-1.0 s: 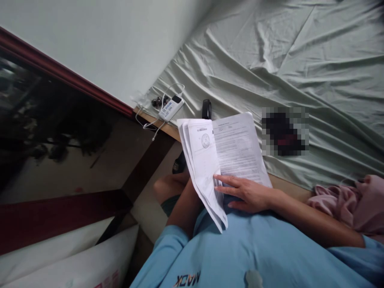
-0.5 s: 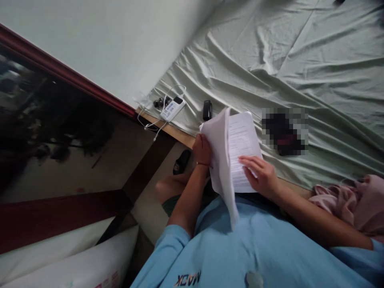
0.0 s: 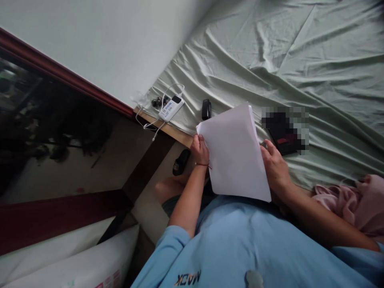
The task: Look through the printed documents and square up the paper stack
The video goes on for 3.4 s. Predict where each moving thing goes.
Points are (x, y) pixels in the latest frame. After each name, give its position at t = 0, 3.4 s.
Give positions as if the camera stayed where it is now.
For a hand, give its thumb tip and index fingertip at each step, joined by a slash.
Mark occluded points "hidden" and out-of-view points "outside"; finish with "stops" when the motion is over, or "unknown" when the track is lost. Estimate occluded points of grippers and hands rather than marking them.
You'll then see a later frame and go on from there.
stack of white printed papers: (235, 157) (228, 152)
right hand: (261, 154)/(256, 145) (210, 174)/(213, 171)

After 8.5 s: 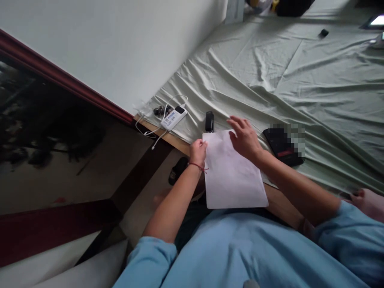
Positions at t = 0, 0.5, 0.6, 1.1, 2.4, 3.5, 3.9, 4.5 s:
stack of white printed papers: hidden (231, 170) (235, 167) (232, 164) (234, 162) (236, 162) stops
right hand: (231, 132)/(224, 123) (250, 156)/(246, 158) (254, 156)/(252, 162) (255, 156)/(253, 158) (258, 155)/(250, 151) (258, 155)/(258, 156) (257, 157)/(260, 162) (257, 157)/(257, 160)

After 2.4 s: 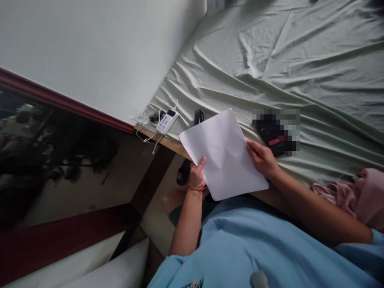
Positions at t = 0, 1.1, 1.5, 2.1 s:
left hand: (205, 157)/(204, 154) (202, 153)/(204, 154) (203, 153)/(205, 155) (202, 156)/(204, 162)
right hand: (247, 147)/(240, 144) (246, 147)/(248, 148) (246, 149)/(249, 153) (246, 149)/(247, 152)

